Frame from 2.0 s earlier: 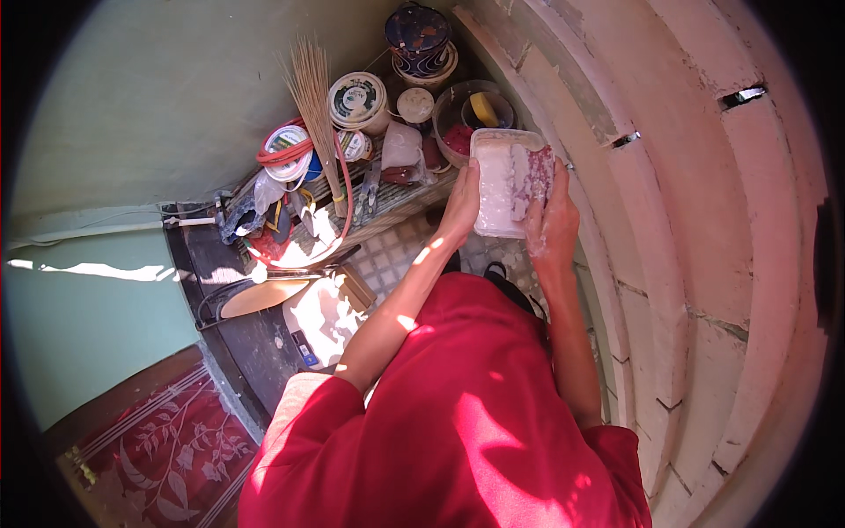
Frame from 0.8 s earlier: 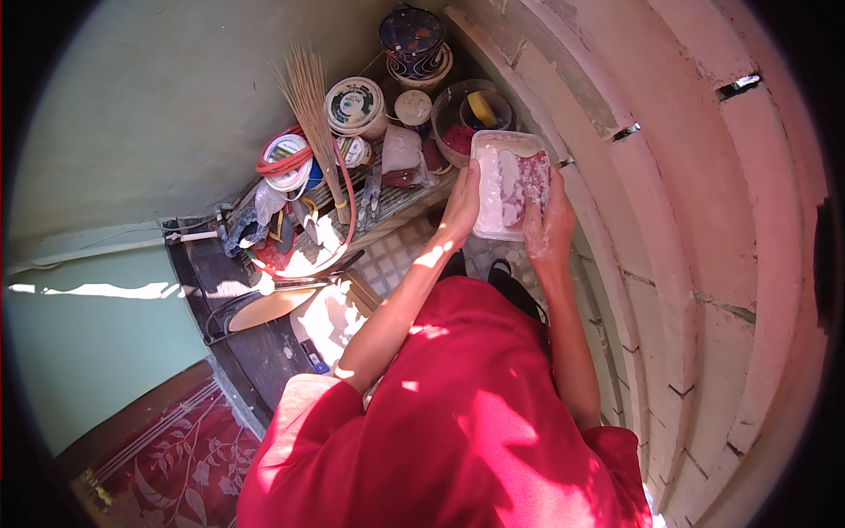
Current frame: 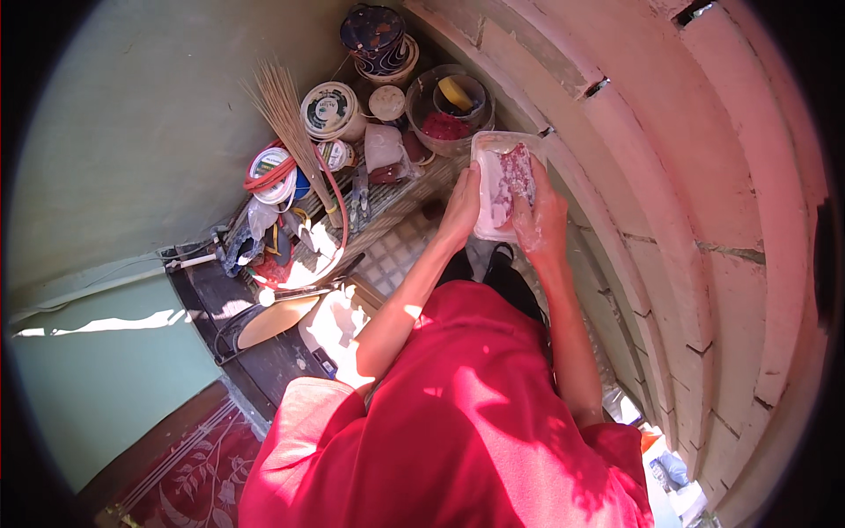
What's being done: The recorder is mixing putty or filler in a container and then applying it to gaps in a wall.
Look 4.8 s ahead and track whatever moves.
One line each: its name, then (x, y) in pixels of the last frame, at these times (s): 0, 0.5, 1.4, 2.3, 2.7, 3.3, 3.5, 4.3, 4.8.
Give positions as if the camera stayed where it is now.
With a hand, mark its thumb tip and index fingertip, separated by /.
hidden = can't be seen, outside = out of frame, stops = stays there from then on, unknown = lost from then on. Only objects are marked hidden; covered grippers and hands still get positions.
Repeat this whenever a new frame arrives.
clear rectangular plastic putty container: (507, 186) (516, 192) (525, 199) (513, 192) (508, 184) (512, 175) (509, 174) (578, 270) (613, 389)
red putty scraper: (516, 174) (546, 164) (542, 196) (533, 189) (524, 181) (550, 162) (545, 167) (608, 294) (624, 418)
left hand: (469, 164)/(489, 174) (477, 167)/(494, 176) (494, 171)/(510, 185) (473, 170)/(492, 176) (471, 164)/(490, 167) (470, 154)/(488, 159) (469, 152)/(487, 159) (566, 239)/(568, 237) (630, 374)/(622, 364)
right hand: (523, 196)/(529, 156) (558, 187)/(555, 145) (546, 216)/(563, 183) (542, 211)/(551, 174) (528, 198)/(541, 168) (558, 187)/(560, 145) (550, 183)/(559, 150) (616, 308)/(624, 300) (620, 430)/(623, 425)

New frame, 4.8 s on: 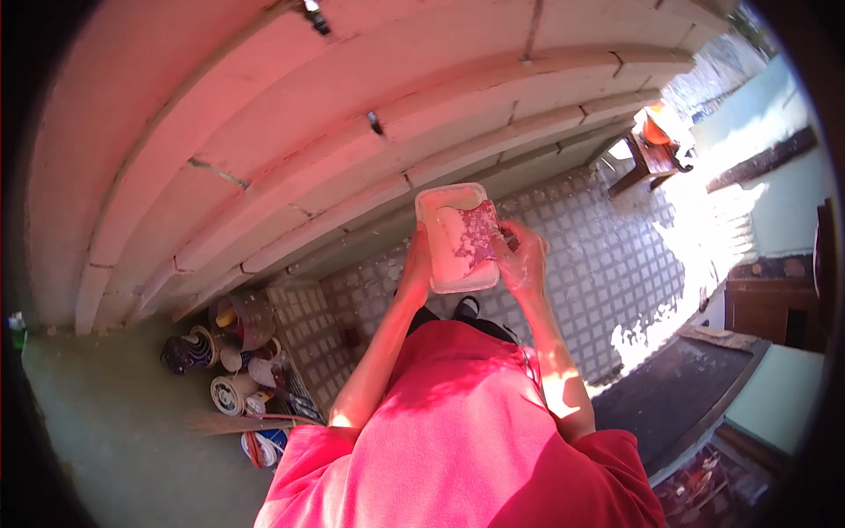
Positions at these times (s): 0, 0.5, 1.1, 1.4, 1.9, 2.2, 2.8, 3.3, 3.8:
clear rectangular plastic putty container: (457, 238) (589, 237) (675, 215) (692, 194) (691, 171) (685, 161) (680, 167) stops
red putty scraper: (478, 232) (613, 243) (686, 223) (703, 201) (706, 172) (691, 167) (685, 171) stops
left hand: (417, 225)/(433, 221) (574, 204)/(572, 212) (667, 190)/(662, 201) (683, 176)/(679, 182) (685, 150)/(683, 161) (677, 143)/(675, 152) (667, 150)/(665, 158) stops
right hand: (495, 238)/(496, 228) (625, 253)/(625, 250) (694, 233)/(693, 233) (708, 209)/(708, 209) (711, 177)/(711, 176) (708, 164)/(708, 162) (671, 158)/(670, 161) (657, 165)/(657, 161) (682, 161)/(682, 156)

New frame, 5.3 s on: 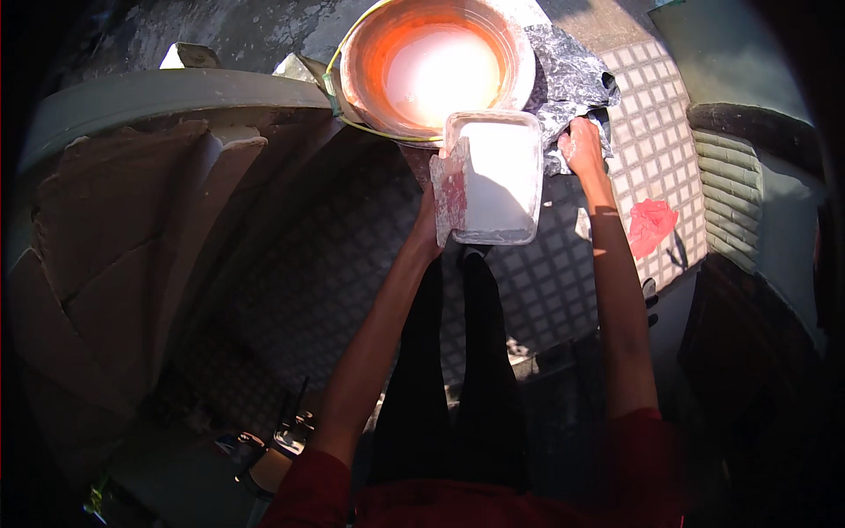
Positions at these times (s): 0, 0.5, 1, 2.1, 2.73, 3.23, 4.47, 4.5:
clear rectangular plastic putty container: (494, 178) (486, 180) (470, 167) (489, 130) (497, 121) (493, 123) (488, 131) (485, 131)
red putty scraper: (450, 190) (442, 194) (430, 180) (453, 138) (459, 131) (457, 135) (449, 139) (446, 139)
left hand: (444, 174)/(451, 167) (434, 163)/(446, 160) (423, 163)/(434, 156) (438, 107)/(460, 104) (447, 101)/(472, 98) (440, 105)/(463, 99) (434, 113)/(454, 112) (432, 113)/(452, 113)
right hand: (561, 131)/(565, 121) (529, 120)/(538, 109) (530, 110)/(541, 96) (582, 121)/(587, 115) (517, 120)/(511, 95) (523, 137)/(495, 97) (538, 130)/(542, 112) (536, 129)/(541, 110)

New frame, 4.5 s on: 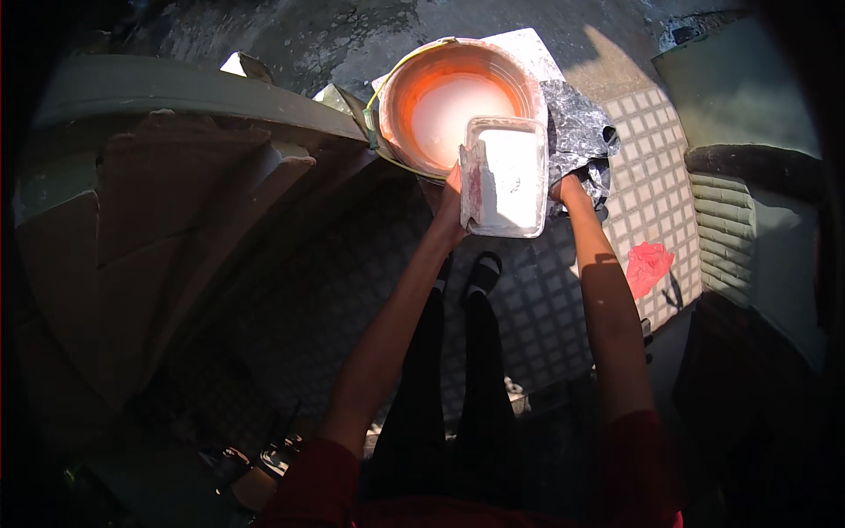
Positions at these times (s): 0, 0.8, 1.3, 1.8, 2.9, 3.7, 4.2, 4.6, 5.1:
clear rectangular plastic putty container: (506, 177) (507, 170) (517, 166) (511, 161) (249, 335) (211, 435) (197, 442) (189, 434) (182, 440)
red putty scraper: (471, 182) (473, 174) (484, 175) (479, 176) (222, 412) (193, 469) (184, 464) (171, 455) (172, 463)
left hand: (462, 158)/(477, 158) (463, 152)/(478, 150) (471, 147)/(490, 144) (462, 147)/(483, 141) (233, 357)/(248, 328) (210, 453)/(213, 427) (202, 459)/(200, 438) (194, 453)/(198, 434) (188, 455)/(188, 439)
right hand: (548, 177)/(552, 160) (575, 178)/(588, 170) (566, 173)/(572, 151) (529, 181)/(515, 150) (223, 419)/(216, 397) (190, 472)/(190, 463) (180, 464)/(180, 458) (170, 456)/(169, 452) (170, 463)/(169, 459)

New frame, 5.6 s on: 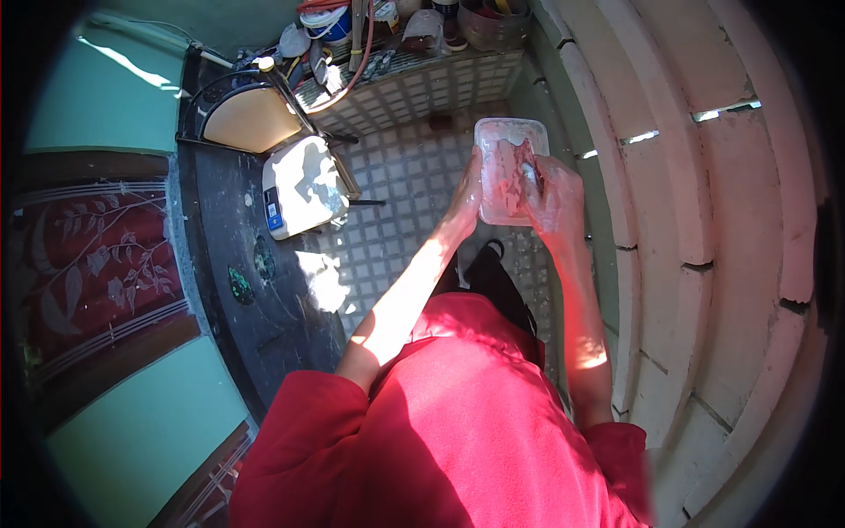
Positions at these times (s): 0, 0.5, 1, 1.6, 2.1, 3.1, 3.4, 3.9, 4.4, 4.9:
clear rectangular plastic putty container: (511, 172) (522, 128) (536, 104) (536, 89) (532, 77) (510, 61) (508, 67) (524, 52) (539, 50) (546, 51)
red putty scraper: (520, 170) (556, 106) (547, 86) (551, 73) (572, 42) (540, 48) (525, 42) (528, 16) (556, 30) (547, 30)
left hand: (472, 149)/(493, 152) (483, 105)/(503, 111) (502, 80)/(518, 87) (503, 67)/(525, 76) (496, 52)/(513, 66) (477, 34)/(491, 51) (476, 38)/(491, 56) (493, 24)/(514, 42) (511, 25)/(531, 40) (516, 26)/(535, 41)
right hand: (530, 172)/(531, 164) (560, 105)/(560, 98) (551, 87)/(548, 82) (558, 79)/(556, 72) (576, 48)/(573, 40) (546, 51)/(551, 39) (531, 44)/(536, 34) (529, 17)/(531, 12) (555, 36)/(561, 30) (553, 38)/(554, 31)

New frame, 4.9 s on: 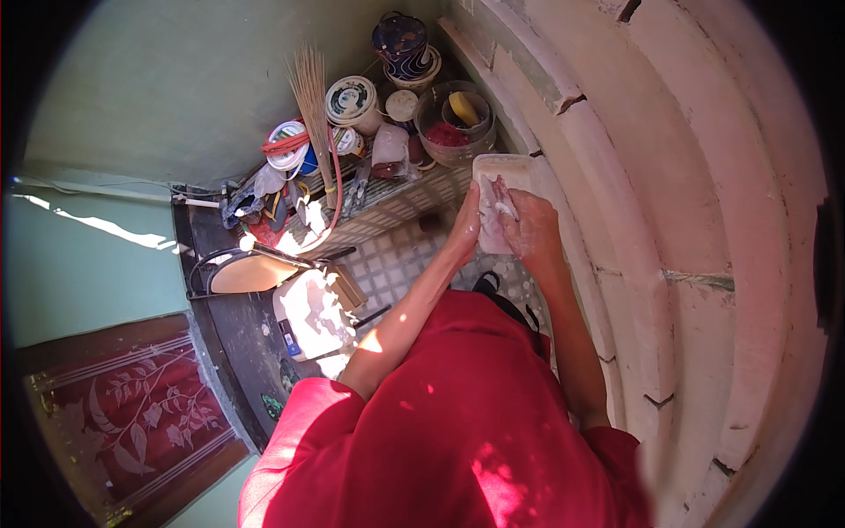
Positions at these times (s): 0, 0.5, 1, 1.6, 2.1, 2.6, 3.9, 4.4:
clear rectangular plastic putty container: (506, 202) (507, 203) (513, 201) (517, 197) (515, 192) (517, 194) (525, 199) (523, 200)
red putty scraper: (499, 201) (509, 194) (514, 193) (526, 185) (519, 183) (536, 181) (514, 198) (523, 194)
left hand: (470, 183)/(494, 185) (475, 183)/(502, 186) (482, 181)/(506, 183) (487, 177)/(506, 178) (484, 173)/(508, 176) (487, 172)/(508, 174) (493, 181)/(513, 182) (492, 181)/(515, 181)
right hand: (506, 213)/(507, 198) (509, 204)/(511, 192) (518, 206)/(518, 194) (526, 196)/(527, 185) (521, 196)/(522, 184) (536, 191)/(538, 180) (520, 206)/(522, 199) (527, 206)/(527, 196)

